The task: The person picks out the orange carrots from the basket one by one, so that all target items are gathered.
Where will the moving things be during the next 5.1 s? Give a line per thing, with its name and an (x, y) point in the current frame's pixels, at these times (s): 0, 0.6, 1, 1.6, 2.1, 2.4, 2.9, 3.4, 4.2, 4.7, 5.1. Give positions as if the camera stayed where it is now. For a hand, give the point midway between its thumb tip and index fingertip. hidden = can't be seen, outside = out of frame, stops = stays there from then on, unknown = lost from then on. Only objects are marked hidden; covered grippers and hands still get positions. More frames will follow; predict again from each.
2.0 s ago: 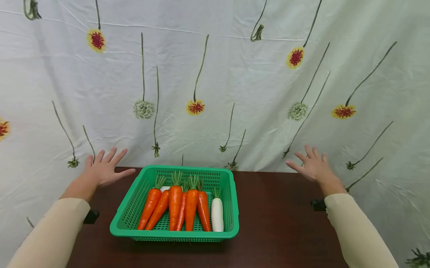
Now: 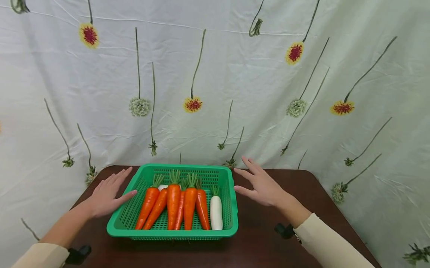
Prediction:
orange carrot: (189, 205) (189, 205) (189, 205) (189, 205) (189, 205) (189, 205) (189, 205) (189, 206) (187, 205) (191, 200) (195, 194)
left hand: (127, 179) (124, 182) (122, 186) (120, 187) stops
right hand: (226, 178) (208, 179) (195, 181) (184, 181) (182, 185) (181, 189) (180, 193) (179, 193) (176, 194) (180, 186) (186, 178)

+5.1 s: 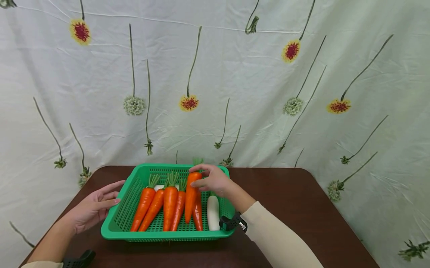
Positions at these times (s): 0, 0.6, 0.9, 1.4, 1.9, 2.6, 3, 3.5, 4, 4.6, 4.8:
orange carrot: (191, 194) (202, 187) (209, 186) (221, 183) (235, 185) (244, 195) (245, 202) (246, 206) stops
right hand: (182, 178) (195, 170) (201, 169) (215, 165) (228, 166) (235, 178) (236, 186) (236, 191) stops

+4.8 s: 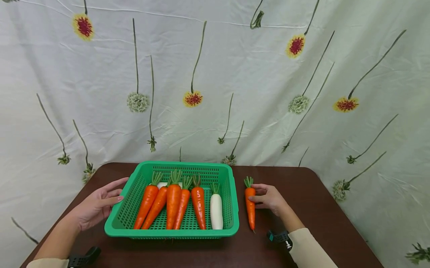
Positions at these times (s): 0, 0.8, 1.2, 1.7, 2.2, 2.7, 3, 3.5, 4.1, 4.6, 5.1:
right hand: (241, 192) (243, 188) (240, 181) (228, 180) (216, 181) (205, 181) (198, 182) (190, 184) (186, 187) (187, 192) (185, 195)

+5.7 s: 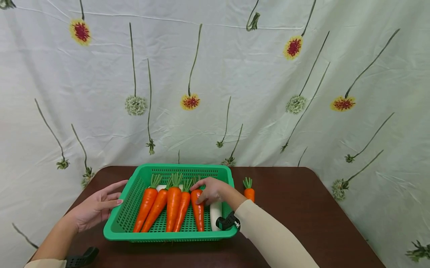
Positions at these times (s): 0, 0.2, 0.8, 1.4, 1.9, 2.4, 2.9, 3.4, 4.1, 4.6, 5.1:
orange carrot: (198, 208) (198, 208) (198, 205) (207, 196) (215, 190) (232, 188) (243, 190) (251, 193) (260, 202) (263, 206) (261, 206)
right hand: (185, 198) (185, 197) (186, 192) (195, 180) (206, 173) (224, 170) (235, 172) (242, 176) (252, 186) (254, 192) (251, 193)

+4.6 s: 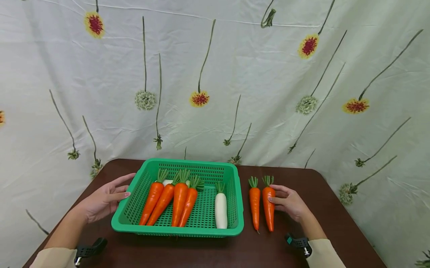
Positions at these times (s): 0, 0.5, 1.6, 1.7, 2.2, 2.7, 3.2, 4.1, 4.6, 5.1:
right hand: (260, 191) (257, 193) (259, 192) (259, 192) (257, 194) (254, 181) (239, 176) (204, 182) (191, 185) (179, 187)

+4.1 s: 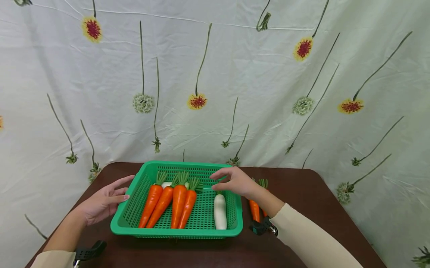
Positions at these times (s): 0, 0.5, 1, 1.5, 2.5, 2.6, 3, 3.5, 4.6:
orange carrot: (179, 204) (179, 204) (179, 204) (179, 204) (178, 204) (178, 204) (178, 204) (178, 203) (187, 192)
right hand: (203, 183) (190, 187) (178, 189) (172, 191) (169, 193) (169, 193) (168, 191) (167, 191) (175, 175)

